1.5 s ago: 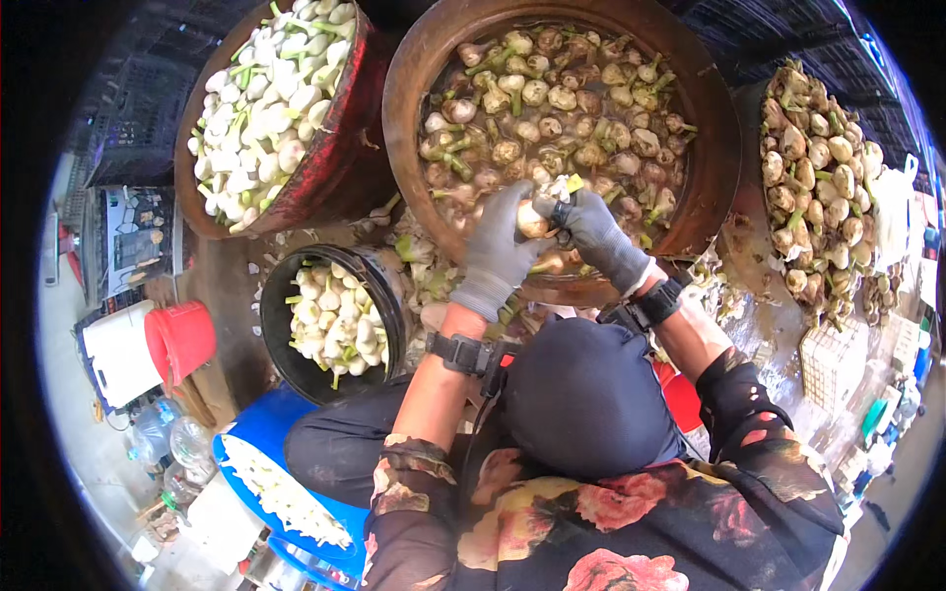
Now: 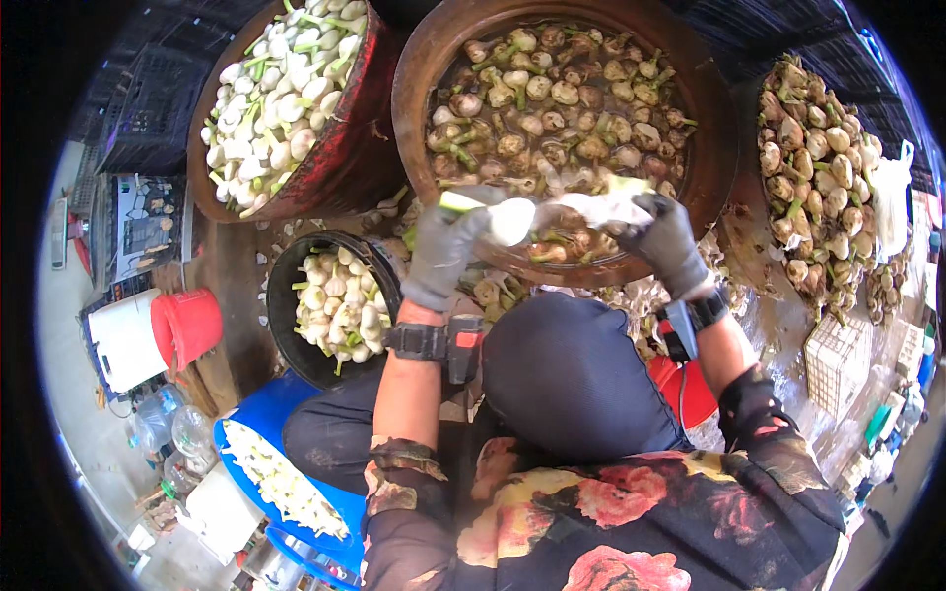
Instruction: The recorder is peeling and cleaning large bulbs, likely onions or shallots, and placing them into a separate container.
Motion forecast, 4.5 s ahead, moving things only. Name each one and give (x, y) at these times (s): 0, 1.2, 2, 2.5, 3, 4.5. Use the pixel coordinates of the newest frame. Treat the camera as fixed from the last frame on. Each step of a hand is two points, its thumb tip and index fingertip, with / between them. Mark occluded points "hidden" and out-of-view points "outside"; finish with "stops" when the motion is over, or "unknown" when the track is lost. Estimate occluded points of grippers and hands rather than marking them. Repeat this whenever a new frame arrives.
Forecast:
garlic bulb with green stem: hidden (557, 228) (517, 224) (505, 210) (519, 213) hidden
left hand: (485, 211)/(490, 198) (511, 232)/(488, 189) (505, 214)/(516, 199) (472, 187)/(512, 203) (496, 197)/(499, 197) (305, 135)/(328, 123)
right hand: (624, 215)/(618, 213) (565, 214)/(579, 210) (542, 222)/(541, 217) (552, 228)/(544, 223) (640, 228)/(642, 215) (745, 271)/(745, 266)

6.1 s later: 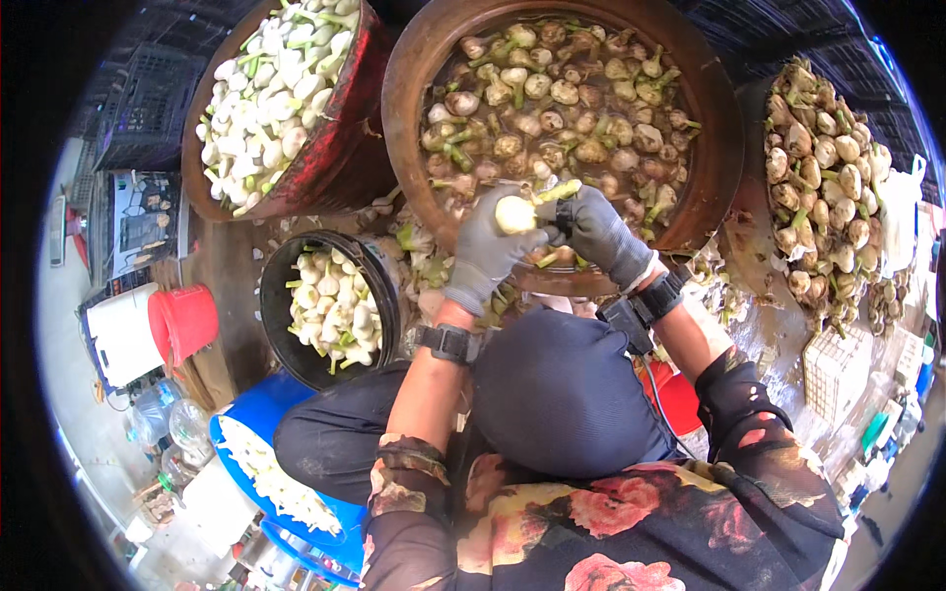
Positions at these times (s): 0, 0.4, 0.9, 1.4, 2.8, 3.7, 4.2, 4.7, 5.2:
small dark-handled knife: (563, 216) (572, 214) (582, 212) hidden (539, 204) hidden hidden (560, 214) hidden
garlic bulb with green stem: hidden hidden hidden hidden hidden (570, 226) (524, 221) (522, 218) (515, 202)
left hand: (546, 234)/(516, 190) (490, 187)/(517, 203) (475, 184)/(506, 187) (500, 200)/(500, 209) (496, 212)/(500, 204) (295, 144)/(325, 109) (527, 239)/(505, 178) (540, 243)/(516, 187) (506, 192)/(517, 199)
right hand: (543, 222)/(538, 216) (547, 219)/(535, 201) (555, 225)/(553, 224) (608, 239)/(599, 237) (536, 202)/(543, 191) (588, 242)/(576, 241) (553, 217)/(544, 203) (539, 208)/(546, 223) (545, 216)/(539, 207)

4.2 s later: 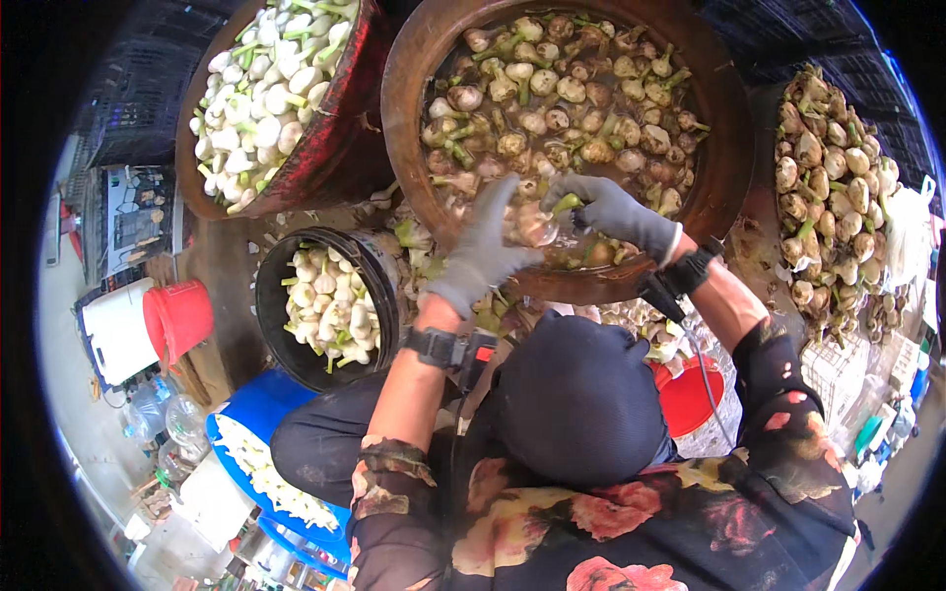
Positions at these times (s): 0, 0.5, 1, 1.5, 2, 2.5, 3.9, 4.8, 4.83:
garlic bulb with green stem: (532, 223) (532, 221) (525, 204) (529, 210) (547, 164) (487, 74) hidden hidden hidden
left hand: (536, 242)/(515, 179) (549, 247)/(526, 188) (516, 194)/(527, 200) (510, 200)/(495, 191) (521, 140)/(522, 137) (514, 110)/(497, 57) (501, 193)/(492, 172) (551, 218)/(542, 192) (550, 211)/(540, 182)
right hand: (563, 220)/(554, 205) (550, 212)/(557, 227) (555, 219)/(549, 209) (551, 213)/(547, 207) (623, 183)/(613, 180) (767, 293)/(769, 275) (727, 227)/(721, 210) (608, 168)/(607, 166) (603, 162)/(600, 163)

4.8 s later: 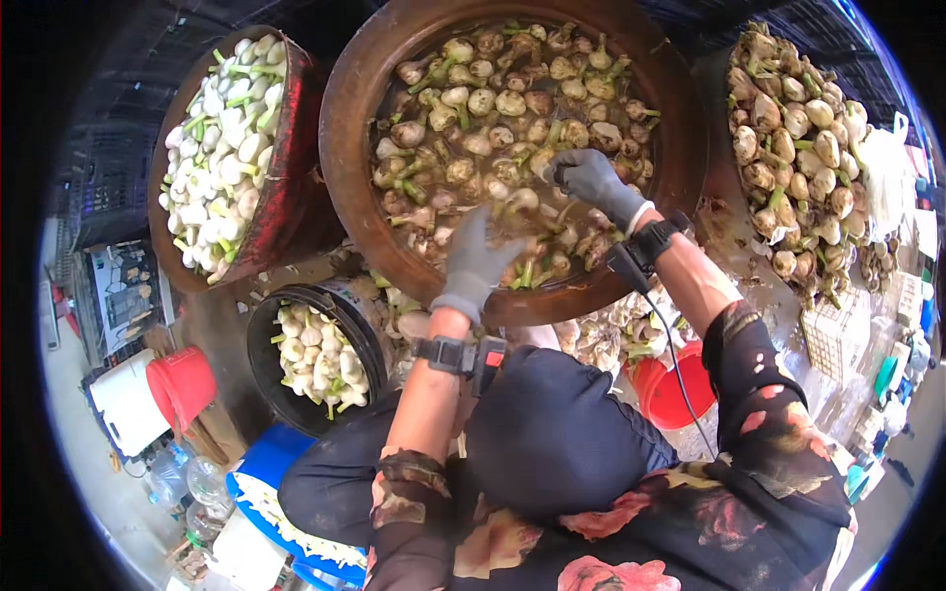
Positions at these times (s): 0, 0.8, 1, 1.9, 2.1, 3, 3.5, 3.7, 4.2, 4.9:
small dark-handled knife: hidden hidden (589, 170) hidden hidden hidden (552, 242) (561, 242) hidden hidden
large garlic bulb with green stem: (542, 163) (546, 163) (542, 188) (512, 256) (514, 256) (471, 284) (539, 264) (541, 284) (289, 159) hidden
left hand: (506, 236)/(492, 208) (494, 269)/(485, 249) (520, 252)/(490, 193) (488, 215)/(526, 219) (500, 216)/(519, 221) (459, 243)/(468, 224) (528, 248)/(516, 232) (519, 257)/(513, 241) (276, 194)/(296, 164) (457, 249)/(453, 226)
right hand: (555, 173)/(554, 174) (594, 148)/(591, 129) (579, 164)/(577, 160) (556, 240)/(550, 222) (559, 242)/(553, 226) (707, 274)/(700, 271) (553, 244)/(560, 231) (565, 242)/(570, 231) (696, 321)/(701, 317) (573, 180)/(574, 173)

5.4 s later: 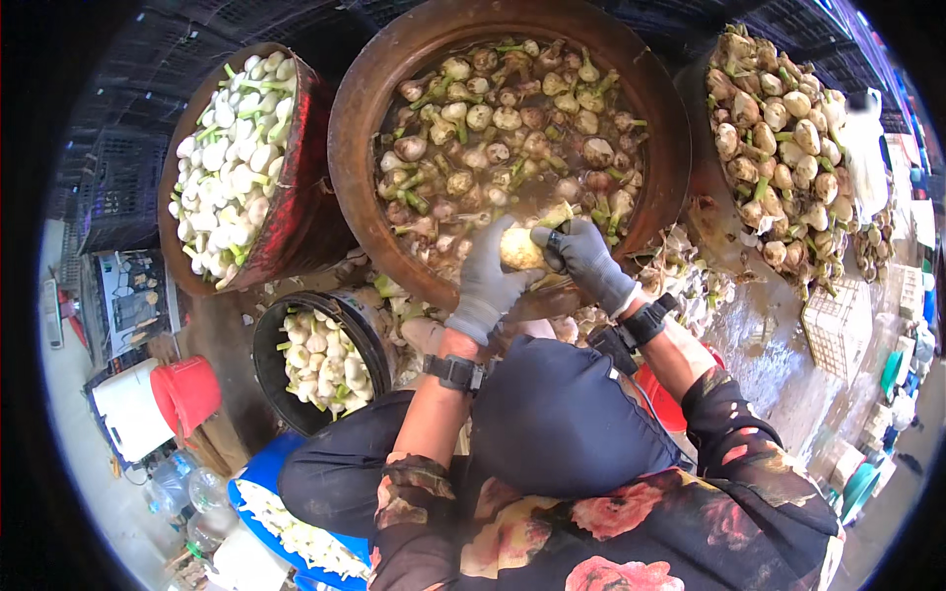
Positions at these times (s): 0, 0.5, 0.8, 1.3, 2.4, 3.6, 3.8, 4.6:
large garlic bulb with green stem: (522, 247) (504, 252) (505, 243) (506, 264) (503, 277) (481, 249) (430, 206) hidden
garlic bulb with green stem: hidden (560, 195) (560, 195) (560, 195) (560, 195) (560, 195) (560, 195) (543, 213)
left hand: (536, 275)/(508, 222) (480, 236)/(507, 233) (489, 227)/(506, 233) (504, 256)/(488, 238) (492, 266)/(485, 248) (443, 245)/(451, 243) (376, 225)/(379, 217) (495, 247)/(469, 209)
right hand: (533, 234)/(542, 249) (539, 245)/(539, 246) (548, 252)/(545, 251) (557, 246)/(548, 246) (525, 248)/(524, 236) (640, 309)/(637, 290) (590, 236)/(584, 226) (568, 201)/(569, 195)

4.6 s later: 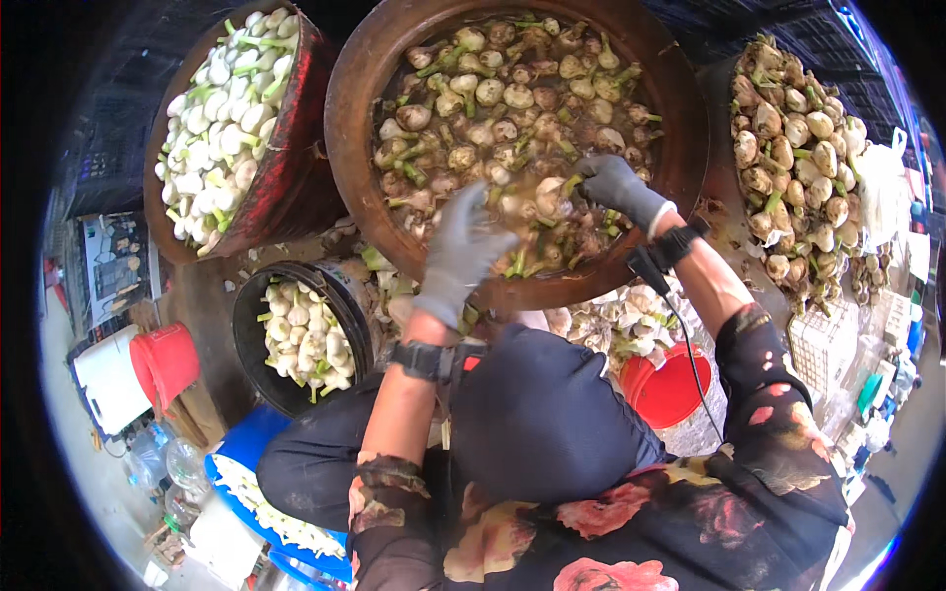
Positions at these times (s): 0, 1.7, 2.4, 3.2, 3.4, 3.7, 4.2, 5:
small dark-handled knife: hidden hidden hidden hidden (591, 211) (559, 230) (554, 233) (530, 216)
garlic bulb with green stem: (553, 197) (525, 241) (217, 134) hidden hidden hidden hidden hidden
garlic bulb with green stem: hidden hidden hidden (563, 206) (533, 225) (525, 234) (495, 220) (486, 218)
left hand: (504, 228)/(479, 184) (506, 231)/(498, 222) (241, 193)/(250, 164) (517, 225)/(484, 179) (549, 251)/(523, 182) (549, 258)/(514, 193) (462, 204)/(491, 201) (463, 206)/(489, 199)
right hand: (580, 187)/(581, 180) (585, 235)/(576, 237) (723, 292)/(727, 273) (589, 196)/(593, 192) (559, 207)/(560, 222) (536, 219)/(546, 231) (531, 227)/(525, 219) (510, 215)/(515, 204)

